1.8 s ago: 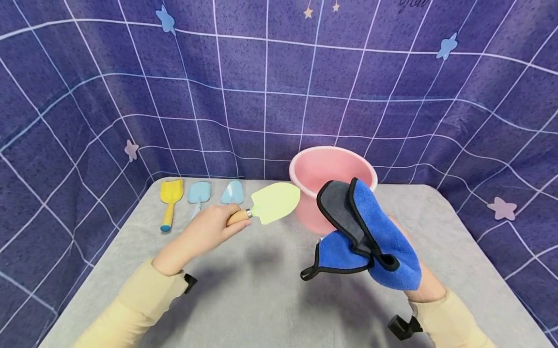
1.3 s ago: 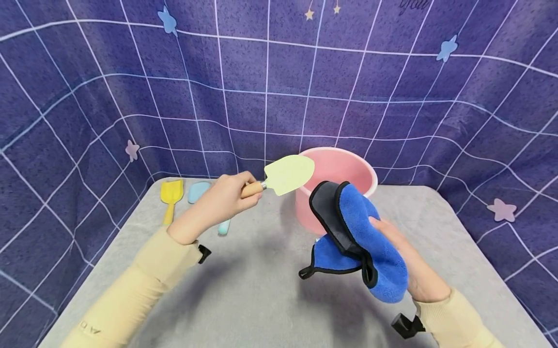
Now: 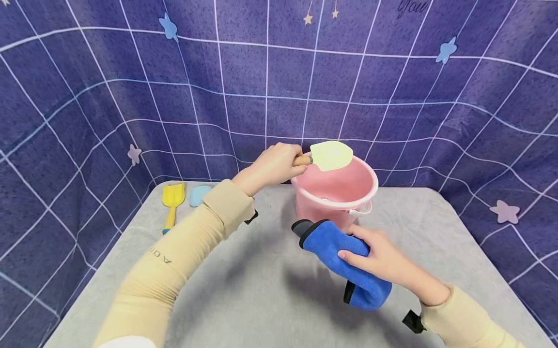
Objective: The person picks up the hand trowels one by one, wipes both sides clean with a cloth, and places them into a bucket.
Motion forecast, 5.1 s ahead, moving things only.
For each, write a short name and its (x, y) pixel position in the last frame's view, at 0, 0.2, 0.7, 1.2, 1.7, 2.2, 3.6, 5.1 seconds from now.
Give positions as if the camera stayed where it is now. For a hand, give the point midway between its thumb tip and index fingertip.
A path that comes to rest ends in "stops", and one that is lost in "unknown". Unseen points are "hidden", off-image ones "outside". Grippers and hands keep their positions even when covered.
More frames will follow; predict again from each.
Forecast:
pale green trowel with wooden handle: (327, 157) (330, 160) (331, 172) (327, 185) (327, 197) hidden hidden hidden
left hand: (295, 165) (300, 166) (307, 175) (306, 182) (310, 191) (312, 197) (308, 190) (253, 195)

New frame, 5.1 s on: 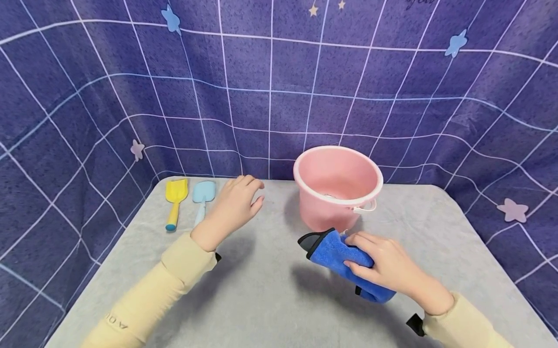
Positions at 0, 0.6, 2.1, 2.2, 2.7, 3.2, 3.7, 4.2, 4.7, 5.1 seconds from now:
light blue pointed trowel with white handle: (236, 195) (236, 195) (236, 196) (236, 197) (235, 200) (235, 203) (232, 202) (239, 201) (245, 198) (252, 198)
blue cloth with black trim: (344, 262) (345, 264) (346, 264) (346, 263) (347, 263) (351, 261) (355, 255) (361, 248) (367, 239) (370, 228)
left hand: (256, 192) (235, 209) (226, 219) (226, 218) (221, 213) (220, 213) (213, 216) (214, 217) (215, 217) (220, 217)
right hand: (339, 255) (339, 258) (339, 257) (340, 258) (341, 256) (345, 253) (351, 247) (358, 239) (365, 231) (372, 220)

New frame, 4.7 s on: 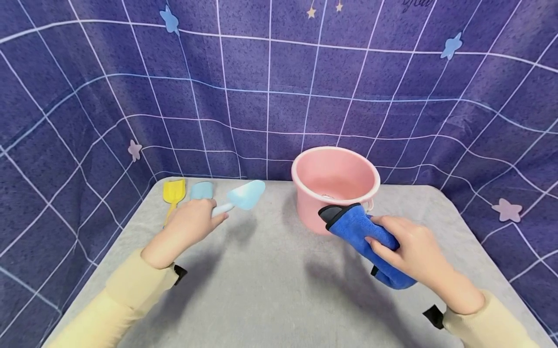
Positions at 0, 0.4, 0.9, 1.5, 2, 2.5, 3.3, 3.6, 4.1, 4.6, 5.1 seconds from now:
light blue pointed trowel with white handle: (243, 198) (251, 197) (273, 208) (300, 234) (314, 241) (323, 248) (325, 258) (325, 258) (321, 255) (315, 252) (306, 249)
blue cloth with black trim: (364, 239) (368, 227) (368, 218) (357, 220) (344, 221) (335, 229) (328, 238) (329, 239) (330, 237) (334, 234) (345, 234)
left hand: (214, 217) (218, 218) (234, 228) (255, 243) (274, 245) (286, 245) (288, 250) (290, 249) (284, 250) (273, 251) (263, 253)
right hand: (363, 231) (369, 220) (371, 211) (363, 217) (346, 219) (337, 229) (329, 242) (330, 241) (332, 239) (338, 236) (346, 235)

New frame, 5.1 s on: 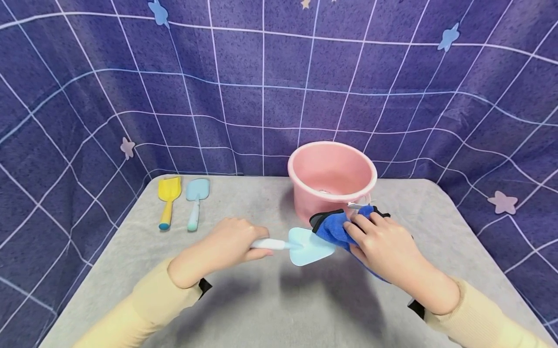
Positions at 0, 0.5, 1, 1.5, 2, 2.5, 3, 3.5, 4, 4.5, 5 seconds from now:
light blue pointed trowel with white handle: (303, 246) (297, 245) (297, 241) (306, 243) (314, 241) (309, 242) (305, 241) (315, 242) (316, 245) (310, 247) (298, 240)
blue cloth with black trim: (342, 231) (350, 242) (358, 250) (362, 243) (341, 231) (326, 238) (322, 236) (327, 236) (339, 234) (348, 239) (353, 248)
left hand: (259, 251) (254, 252) (253, 250) (262, 250) (275, 248) (286, 248) (288, 246) (286, 248) (277, 251) (268, 253) (255, 251)
right hand: (343, 232) (348, 238) (357, 237) (365, 227) (346, 218) (330, 225) (324, 227) (329, 227) (342, 225) (352, 228) (357, 230)

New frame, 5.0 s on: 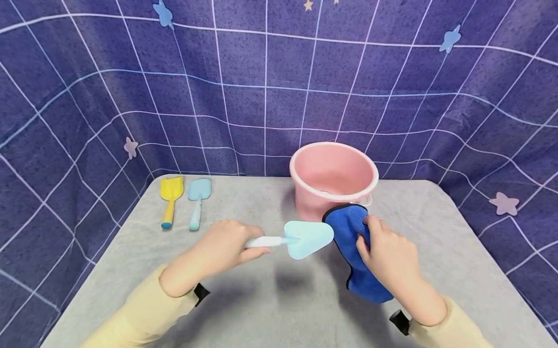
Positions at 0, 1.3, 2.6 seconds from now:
light blue pointed trowel with white handle: (300, 240) (312, 241) (293, 239)
blue cloth with black trim: (355, 247) (343, 235) (316, 237)
left hand: (258, 250) (274, 249) (279, 246)
right hand: (359, 229) (351, 215) (317, 233)

